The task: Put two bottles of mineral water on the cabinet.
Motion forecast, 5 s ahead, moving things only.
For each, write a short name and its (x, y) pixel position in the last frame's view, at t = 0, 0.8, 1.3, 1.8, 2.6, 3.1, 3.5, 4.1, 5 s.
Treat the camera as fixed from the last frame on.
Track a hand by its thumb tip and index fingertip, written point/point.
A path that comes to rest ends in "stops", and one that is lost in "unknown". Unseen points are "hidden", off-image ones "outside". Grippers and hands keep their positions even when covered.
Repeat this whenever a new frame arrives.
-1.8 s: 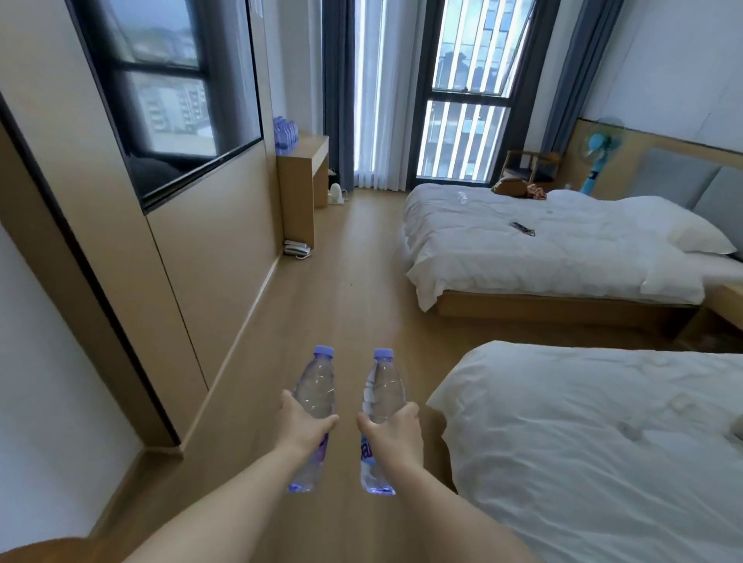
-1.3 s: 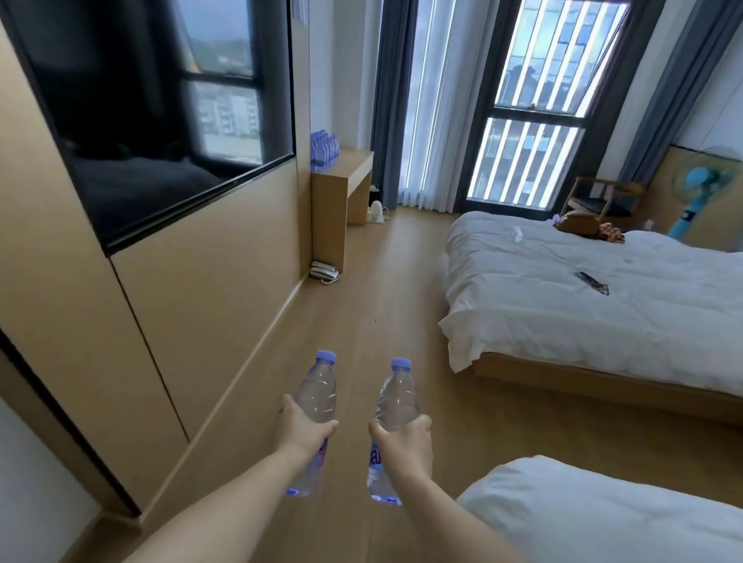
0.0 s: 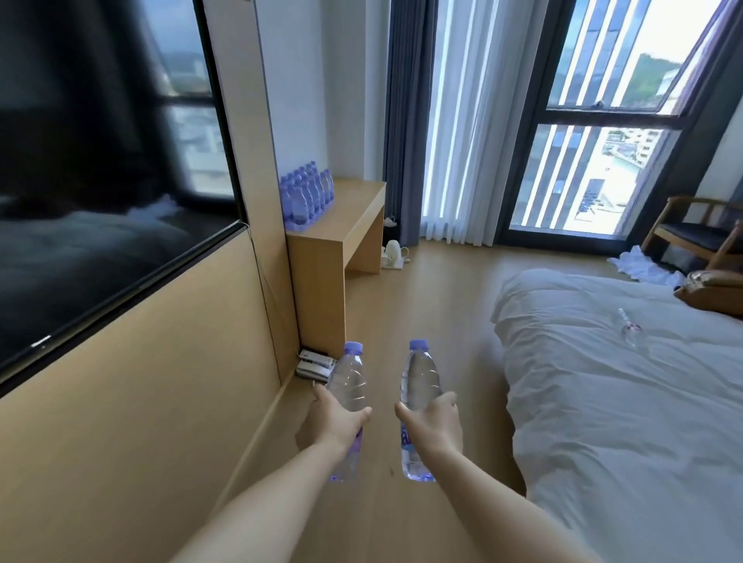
clear water bottle with blue cap: (345, 409) (388, 253) (397, 212) (381, 192) (355, 170) (341, 177) (337, 172) (324, 183) (321, 185)
clear water bottle with blue cap: (420, 409) (422, 258) (422, 213) (402, 192) (365, 175) (344, 173) (337, 176) (331, 177) (326, 179)
left hand: (371, 404)/(332, 398) (400, 253)/(381, 251) (405, 210)/(390, 211) (388, 191)/(373, 192) (356, 166)/(349, 169) (347, 181)/(336, 177) (343, 174)/(331, 173) (330, 186)/(326, 188) (328, 188)/(323, 192)
right hand: (400, 402)/(432, 405) (412, 253)/(428, 258) (415, 209)/(426, 212) (397, 189)/(405, 191) (363, 170)/(359, 175) (348, 172)/(338, 172) (340, 178)/(335, 174) (335, 180)/(329, 174) (330, 182)/(325, 177)

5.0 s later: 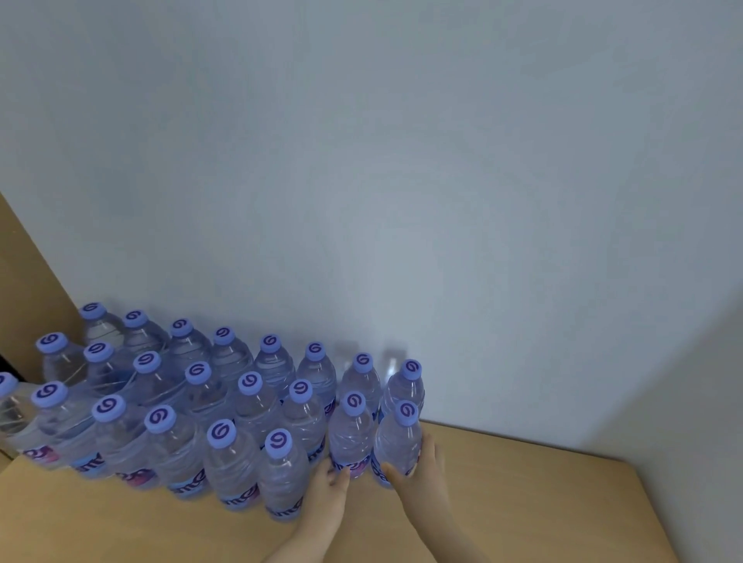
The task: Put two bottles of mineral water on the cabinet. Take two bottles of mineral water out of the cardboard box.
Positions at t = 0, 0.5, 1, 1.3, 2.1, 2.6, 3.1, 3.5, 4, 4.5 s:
left hand: (346, 468)/(341, 455) (346, 494)/(353, 503) outside outside unknown
right hand: (380, 467)/(404, 436) (393, 488)/(398, 471) outside outside unknown

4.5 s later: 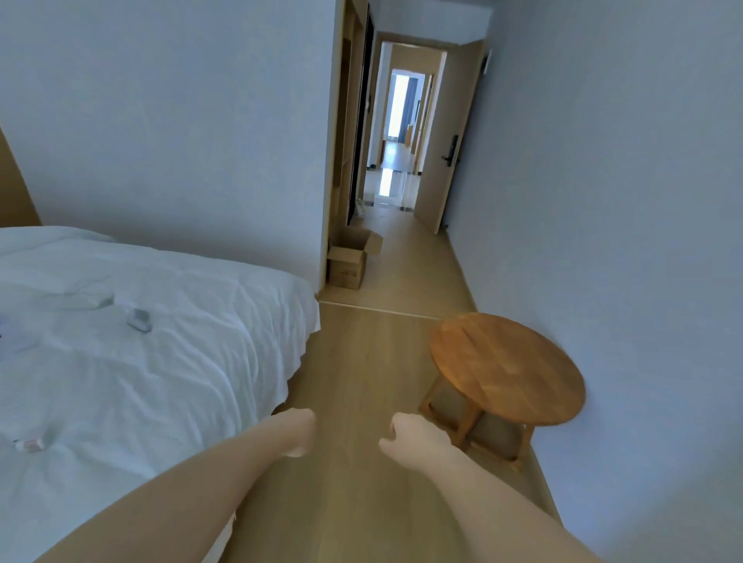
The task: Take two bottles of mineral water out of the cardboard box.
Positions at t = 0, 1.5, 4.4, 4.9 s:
clear water bottle with blue cap: hidden hidden (350, 238) (348, 271)
left hand: (300, 429)/(302, 442) (363, 222)/(362, 226) (348, 232)/(348, 235) unknown
right hand: (380, 438)/(393, 433) (393, 220)/(397, 224) (351, 236)/(351, 239) (350, 272)/(347, 275)

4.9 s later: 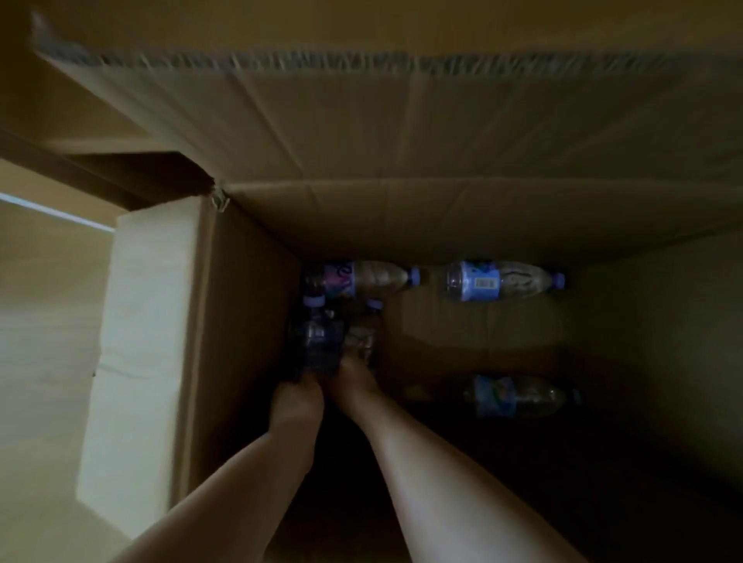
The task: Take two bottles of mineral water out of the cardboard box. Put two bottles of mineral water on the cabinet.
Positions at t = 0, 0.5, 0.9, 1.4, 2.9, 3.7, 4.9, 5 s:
clear water bottle with blue cap: (359, 346) (366, 367) (410, 347) (381, 386) (300, 430) hidden hidden hidden
clear water bottle with blue cap: (316, 346) (316, 346) (316, 346) (316, 346) (429, 411) hidden hidden hidden
right hand: (319, 366)/(337, 349) (369, 365)/(361, 360) (388, 350)/(378, 337) (380, 364)/(364, 350) (387, 417)/(416, 387) unknown

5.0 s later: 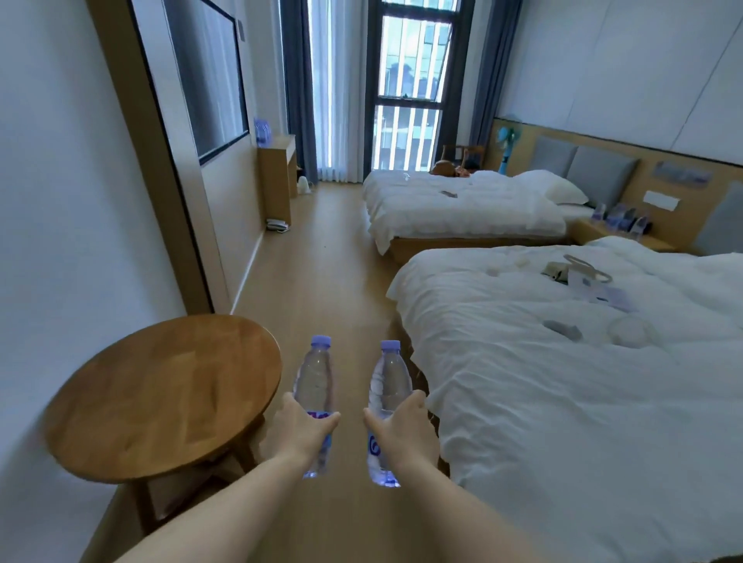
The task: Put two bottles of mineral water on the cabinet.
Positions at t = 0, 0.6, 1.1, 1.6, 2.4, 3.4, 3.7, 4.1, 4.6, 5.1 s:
clear water bottle with blue cap: (312, 405) (336, 269) (324, 213) (326, 186) (319, 156) (313, 139) (314, 135) (314, 131) (303, 131) (289, 122)
clear water bottle with blue cap: (388, 412) (378, 275) (356, 222) (353, 192) (339, 163) (329, 144) (328, 143) (327, 137) (311, 133) (296, 128)
left hand: (341, 409)/(306, 402) (348, 277)/(322, 274) (333, 222)/(316, 222) (334, 194)/(323, 196) (324, 164)/(315, 162) (315, 145)/(309, 145) (316, 141)/(310, 140) (317, 136)/(311, 137) (306, 135)/(301, 137) (293, 127)/(288, 127)
right hand: (364, 405)/(401, 405) (365, 270)/(385, 268) (346, 217)/(362, 217) (347, 188)/(358, 188) (333, 160)/(342, 161) (326, 143)/(331, 143) (325, 141)/(330, 142) (324, 135)/(329, 136) (308, 132)/(313, 133) (294, 126)/(296, 128)

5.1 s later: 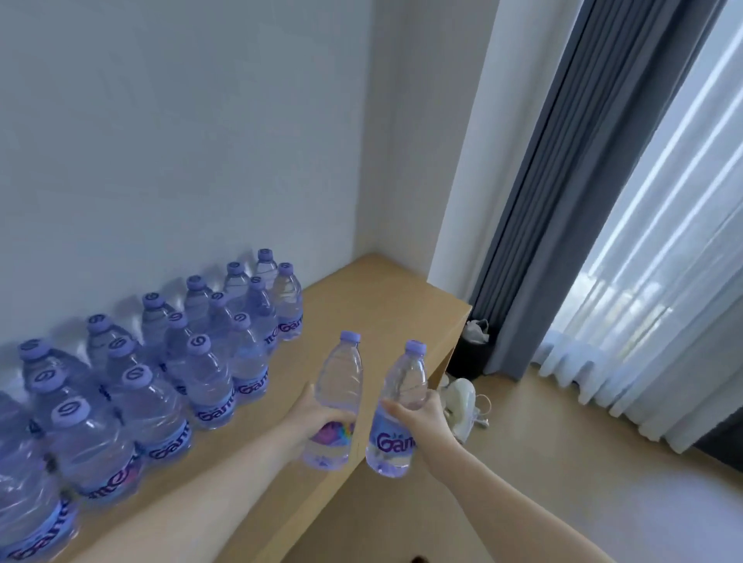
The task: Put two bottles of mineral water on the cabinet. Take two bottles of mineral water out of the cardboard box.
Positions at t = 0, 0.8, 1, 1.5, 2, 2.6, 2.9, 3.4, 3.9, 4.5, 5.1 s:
clear water bottle with blue cap: (334, 402) (310, 342) (308, 341) (318, 345) (305, 343) (282, 332) (281, 333) (285, 333) (285, 333) hidden hidden
clear water bottle with blue cap: (398, 410) (340, 332) (339, 330) (340, 329) (331, 327) (310, 313) (310, 314) (312, 314) (312, 314) hidden hidden
left hand: (360, 423)/(343, 397) (333, 356)/(297, 349) (325, 357)/(282, 350) (328, 373)/(297, 349) (317, 372)/(304, 368) (293, 358)/(286, 362) (293, 361)/(284, 365) (276, 401)/(280, 387) (241, 533)/(217, 547) unknown
right hand: (380, 405)/(409, 395) (333, 346)/(332, 323) (329, 345)/(332, 319) (335, 346)/(331, 320) (331, 341)/(323, 319) (310, 325)/(305, 305) (308, 328)/(305, 304) (325, 345)/(328, 338) (258, 466)/(254, 474) unknown

